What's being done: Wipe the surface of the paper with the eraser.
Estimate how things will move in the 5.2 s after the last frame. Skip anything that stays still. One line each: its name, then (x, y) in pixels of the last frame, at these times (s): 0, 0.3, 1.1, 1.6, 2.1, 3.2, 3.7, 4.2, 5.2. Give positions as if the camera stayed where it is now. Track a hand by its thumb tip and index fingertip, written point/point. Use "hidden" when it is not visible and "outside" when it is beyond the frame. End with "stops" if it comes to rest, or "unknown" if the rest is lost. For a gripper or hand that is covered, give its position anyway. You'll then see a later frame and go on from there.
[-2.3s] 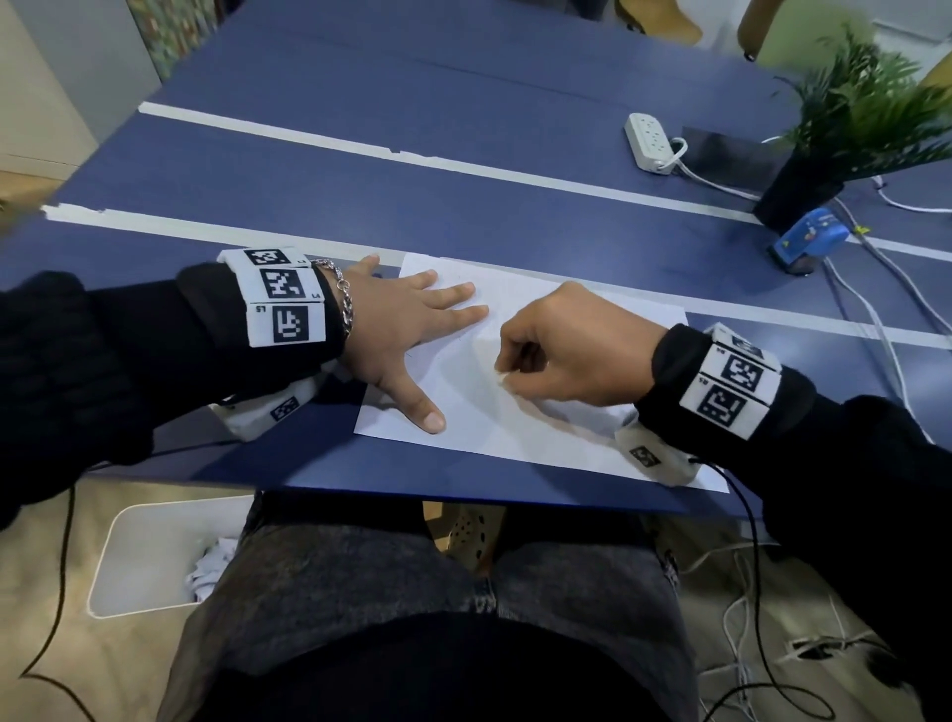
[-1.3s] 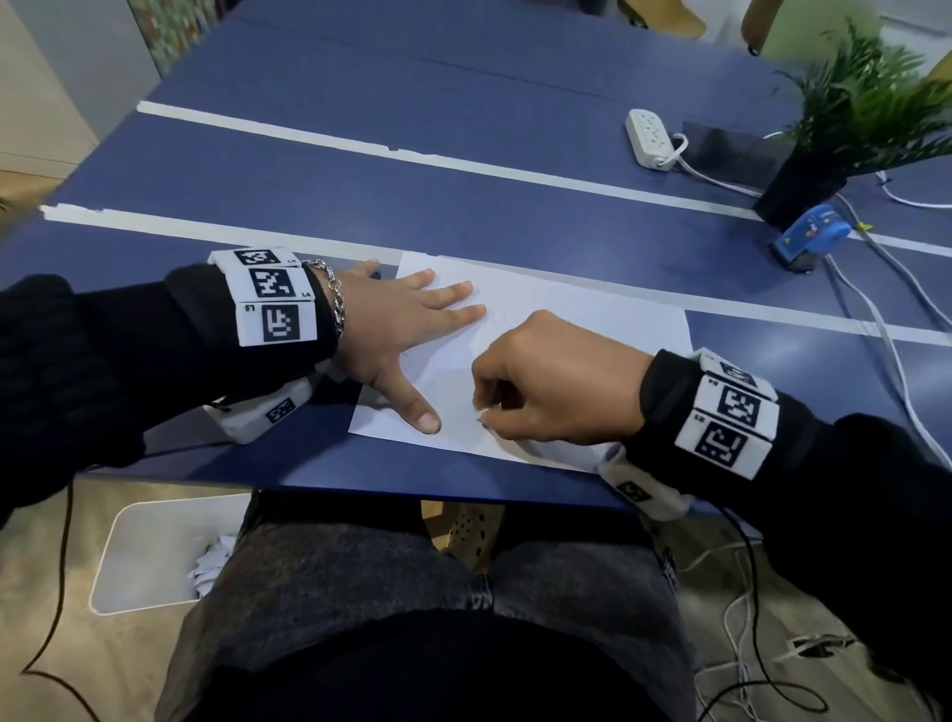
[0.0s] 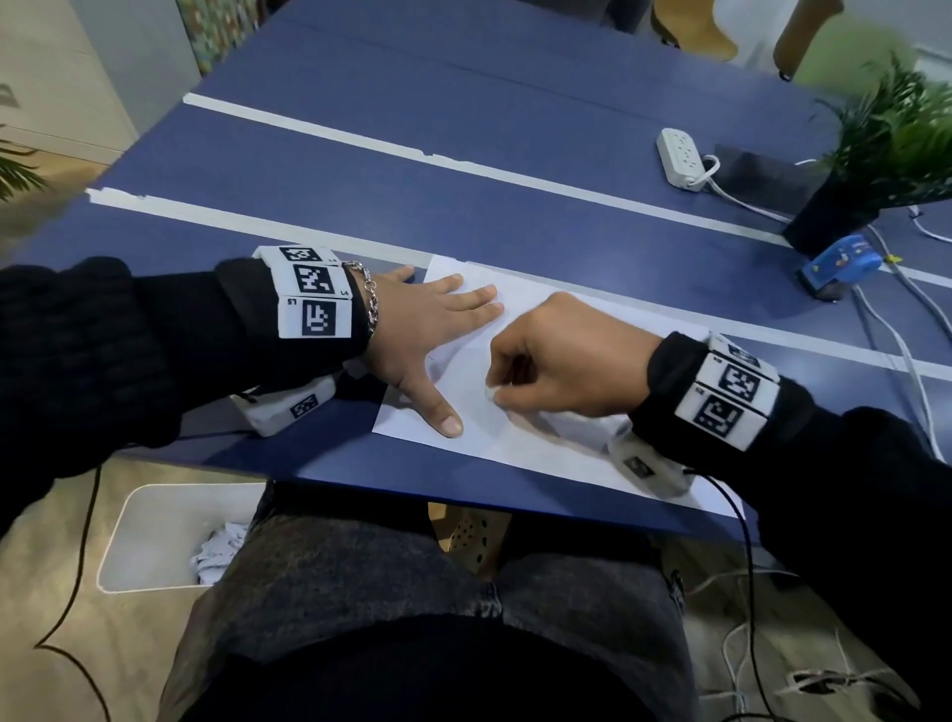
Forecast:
small white eraser: (492, 392) (488, 407) (516, 338) (500, 345) (486, 358) (519, 358) (513, 410) (673, 390) (536, 330)
left hand: (458, 428)/(496, 299) (458, 430)/(498, 302) (459, 432)/(497, 301) (437, 416)/(493, 290) (437, 418)/(500, 292) (437, 419)/(504, 300) (434, 421)/(504, 299) (466, 378)/(494, 307) (509, 384)/(528, 280)
right hand: (495, 392)/(496, 388) (491, 404)/(491, 398) (520, 340)/(520, 336) (508, 344)/(508, 340) (494, 358)/(493, 357) (524, 358)/(522, 355) (520, 407)/(518, 402) (676, 405)/(682, 397) (543, 327)/(544, 324)

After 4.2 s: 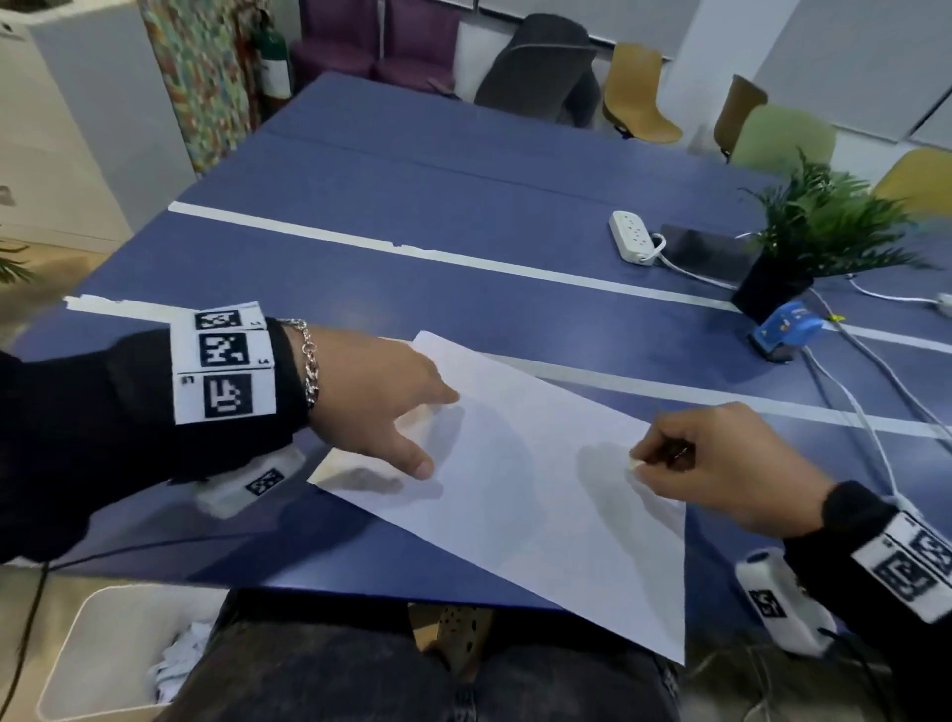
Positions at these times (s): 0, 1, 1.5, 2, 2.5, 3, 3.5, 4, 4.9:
small white eraser: (634, 466) (500, 411) (505, 395) (496, 401) (497, 404) (514, 419) (521, 399) (509, 424) (522, 428)
left hand: (429, 467)/(458, 391) (475, 467)/(492, 360) (474, 472)/(491, 360) (472, 473)/(490, 360) (471, 472)/(491, 360) (472, 475)/(494, 368) (472, 474)/(493, 360) (473, 475)/(497, 364) (476, 482)/(493, 361)
right hand: (638, 481)/(643, 473) (506, 408)/(507, 405) (510, 394)/(512, 393) (500, 403)/(502, 399) (504, 402)/(505, 400) (519, 418)/(518, 412) (525, 401)/(527, 397) (517, 421)/(521, 422) (530, 428)/(530, 426)

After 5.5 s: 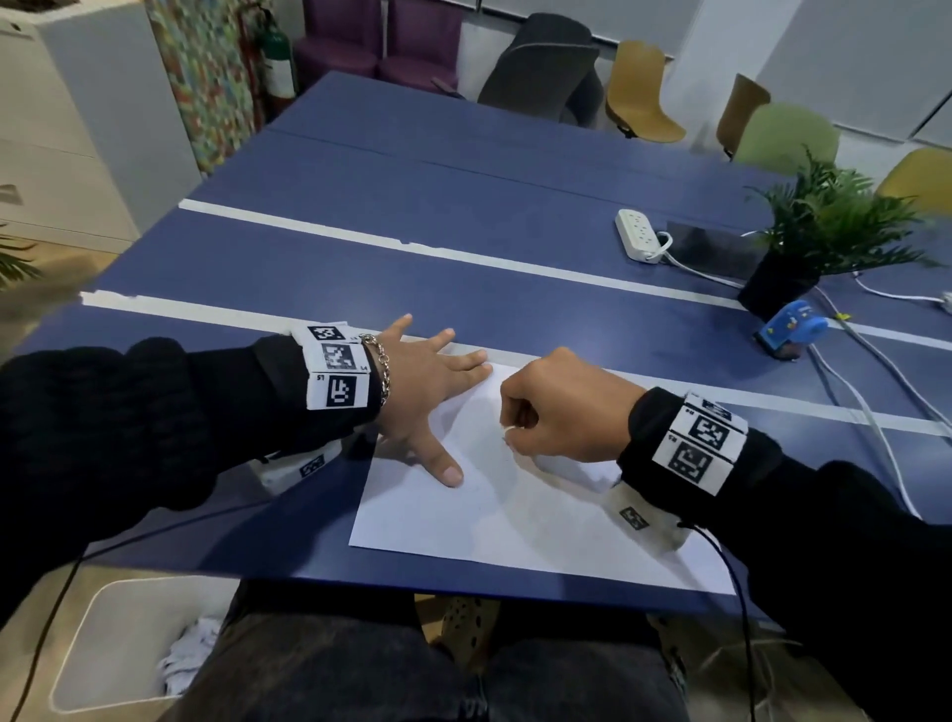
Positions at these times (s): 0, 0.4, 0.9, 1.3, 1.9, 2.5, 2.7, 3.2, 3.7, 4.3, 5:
white sheet of paper: (535, 467) (536, 467) (535, 469) (534, 469) (533, 466) (534, 463) (525, 473) (501, 486) (507, 489) (512, 492) (453, 469)
small white eraser: (507, 433) (528, 408) (513, 417) (501, 412) (489, 427) (485, 440) (557, 394) (604, 511) (552, 410) (543, 423) (557, 450)
left hand: (464, 478)/(488, 361) (465, 478)/(485, 361) (465, 479)/(486, 360) (461, 482)/(485, 361) (460, 484)/(488, 362) (460, 483)/(488, 362) (451, 483)/(486, 362) (445, 390)/(493, 328) (496, 477)/(523, 370) (501, 480)/(524, 366) (467, 460)/(518, 346)
right hand: (513, 427)/(515, 426) (533, 408)/(535, 408) (522, 415)/(521, 415) (507, 412)/(510, 410) (497, 424)/(495, 419) (491, 439)/(490, 434) (568, 403)/(558, 395) (614, 508)/(602, 503) (557, 412)/(548, 404) (548, 422)/(545, 419) (561, 453)/(556, 446)

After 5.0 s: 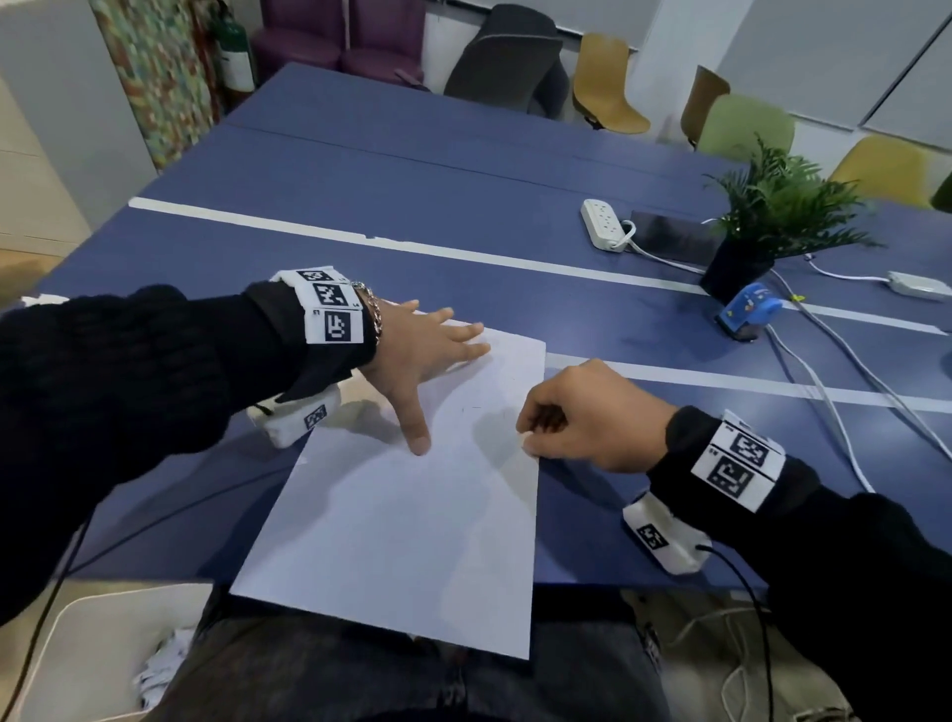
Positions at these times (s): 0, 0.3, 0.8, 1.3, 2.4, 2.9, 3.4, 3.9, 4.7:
white sheet of paper: (424, 462) (429, 459) (428, 459) (429, 458) (427, 458) (429, 458) (463, 448) (467, 447) (459, 446)
small white eraser: (525, 438) (503, 391) (500, 419) (521, 397) (504, 425) (524, 448) (562, 452) (478, 430) (438, 450)
left hand: (436, 452)/(486, 337) (457, 482)/(501, 364) (458, 481)/(489, 353) (457, 482)/(489, 354) (472, 480)/(494, 346) (349, 345)/(426, 348) (332, 385)/(403, 355) (406, 467)/(452, 375) (403, 497)/(462, 378)
right hand: (528, 440)/(524, 434) (506, 393)/(505, 388) (506, 419)/(498, 415) (526, 398)/(517, 395) (511, 422)/(508, 420) (531, 451)/(525, 447) (568, 449)/(558, 450) (482, 436)/(467, 429) (444, 448)/(440, 449)

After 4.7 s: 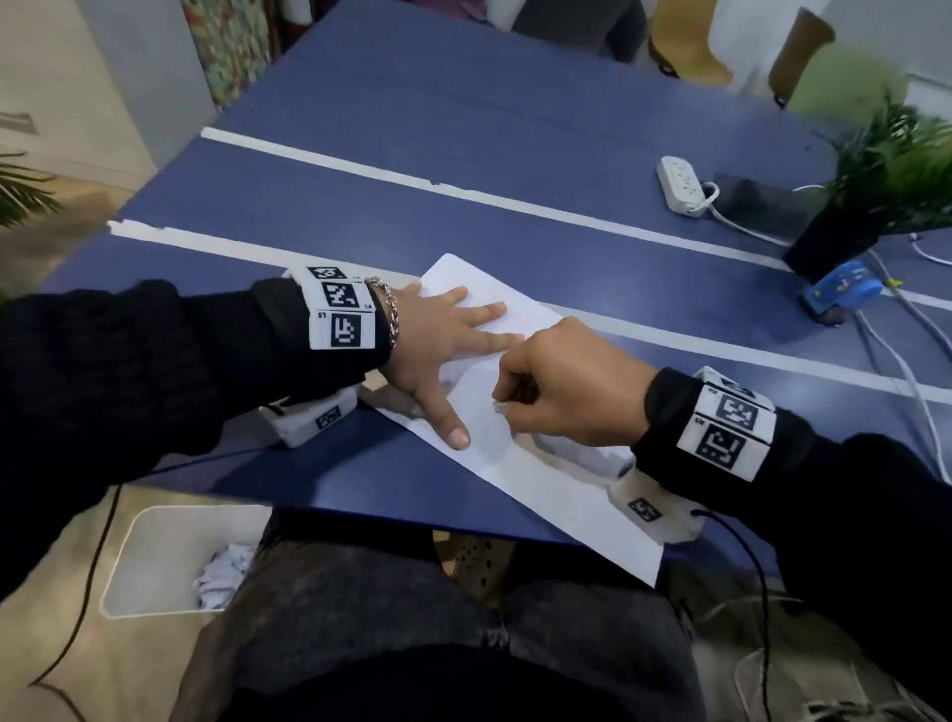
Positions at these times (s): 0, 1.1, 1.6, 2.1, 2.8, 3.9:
small white eraser: (501, 406) (526, 384) (501, 411) (524, 365) (509, 382) (533, 397)
left hand: (464, 449)/(527, 337) (461, 450)/(520, 332) (461, 450)/(520, 333) (461, 447)/(507, 318) (461, 448)/(506, 316) (461, 447)/(515, 323)
right hand: (509, 405)/(503, 406) (538, 385)/(531, 387) (513, 414)/(509, 415) (535, 366)/(528, 365) (518, 386)/(515, 385) (542, 396)/(536, 395)

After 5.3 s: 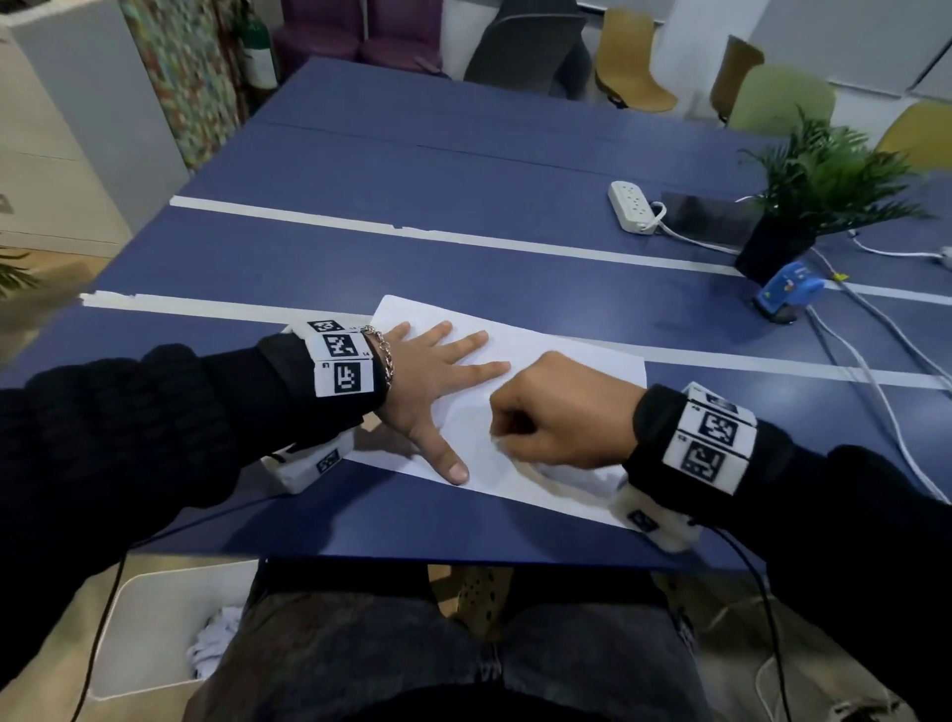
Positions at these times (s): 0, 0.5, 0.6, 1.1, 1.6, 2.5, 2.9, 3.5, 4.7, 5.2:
small white eraser: (497, 439) (525, 417) (527, 422) (471, 442) (476, 417) (494, 454) (503, 418) (470, 440) (510, 409) (608, 423)
left hand: (460, 478)/(504, 357) (463, 475)/(503, 341) (452, 472)/(490, 343) (440, 475)/(489, 356) (440, 476)/(488, 355) (441, 478)/(487, 355) (439, 477)/(485, 355) (438, 479)/(487, 356) (438, 476)/(486, 355) (411, 466)/(479, 344)
right hand: (506, 438)/(510, 440) (529, 415)/(528, 417) (534, 419)/(533, 421) (478, 437)/(477, 434) (481, 419)/(478, 419) (498, 452)/(498, 451) (506, 421)/(509, 419) (479, 435)/(480, 438) (516, 409)/(516, 409) (609, 428)/(612, 430)

